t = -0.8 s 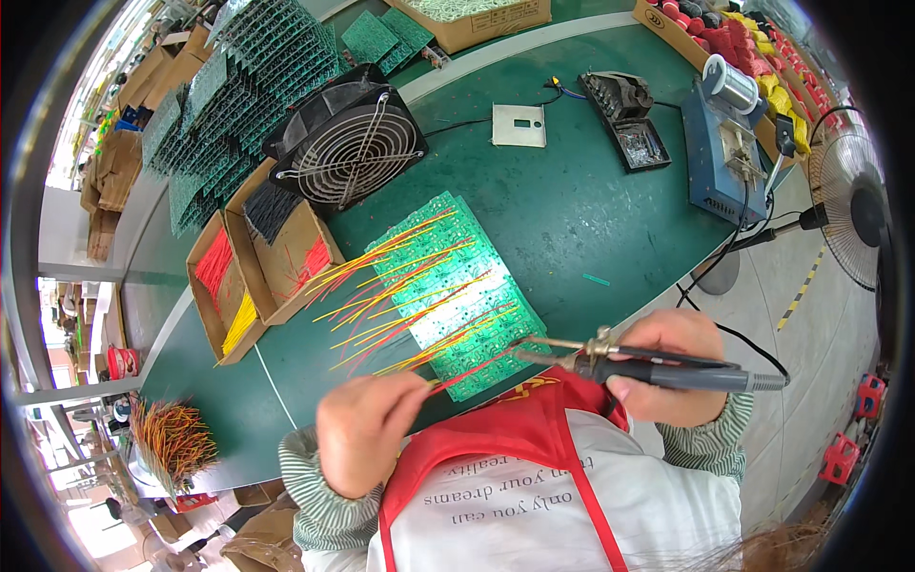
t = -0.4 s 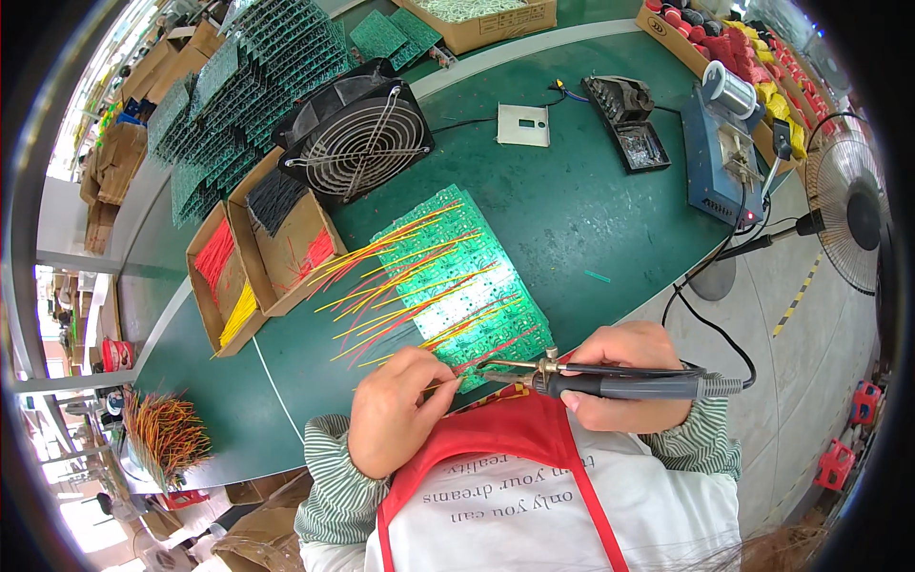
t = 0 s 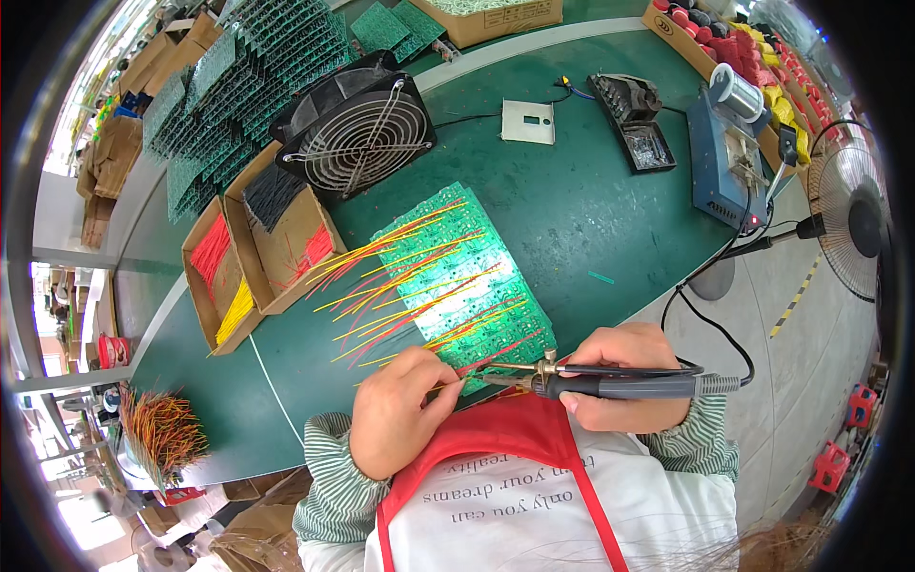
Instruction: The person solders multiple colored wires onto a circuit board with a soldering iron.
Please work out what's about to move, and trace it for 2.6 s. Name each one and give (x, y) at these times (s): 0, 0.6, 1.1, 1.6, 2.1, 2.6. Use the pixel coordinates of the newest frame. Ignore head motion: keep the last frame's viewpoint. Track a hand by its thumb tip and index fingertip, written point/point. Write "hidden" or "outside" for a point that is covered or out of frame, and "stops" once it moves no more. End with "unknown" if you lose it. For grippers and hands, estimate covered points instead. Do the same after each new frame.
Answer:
soldering iron with solder feeder: (615, 385) (656, 335) (646, 309) (642, 298) (644, 293) (639, 267)
small bunch of yellow wires: hidden hidden (247, 285) (237, 281) (250, 327) (268, 376)
left hand: (455, 386)/(451, 382) (298, 362)/(296, 356) (246, 294)/(240, 290) (238, 290)/(234, 291) (222, 292)/(222, 285) (305, 375)/(304, 374)
right hand: (571, 400)/(583, 381) (626, 350)/(637, 322) (625, 323)/(635, 297) (614, 310)/(625, 288) (623, 304)/(635, 285) (649, 267)/(653, 252)

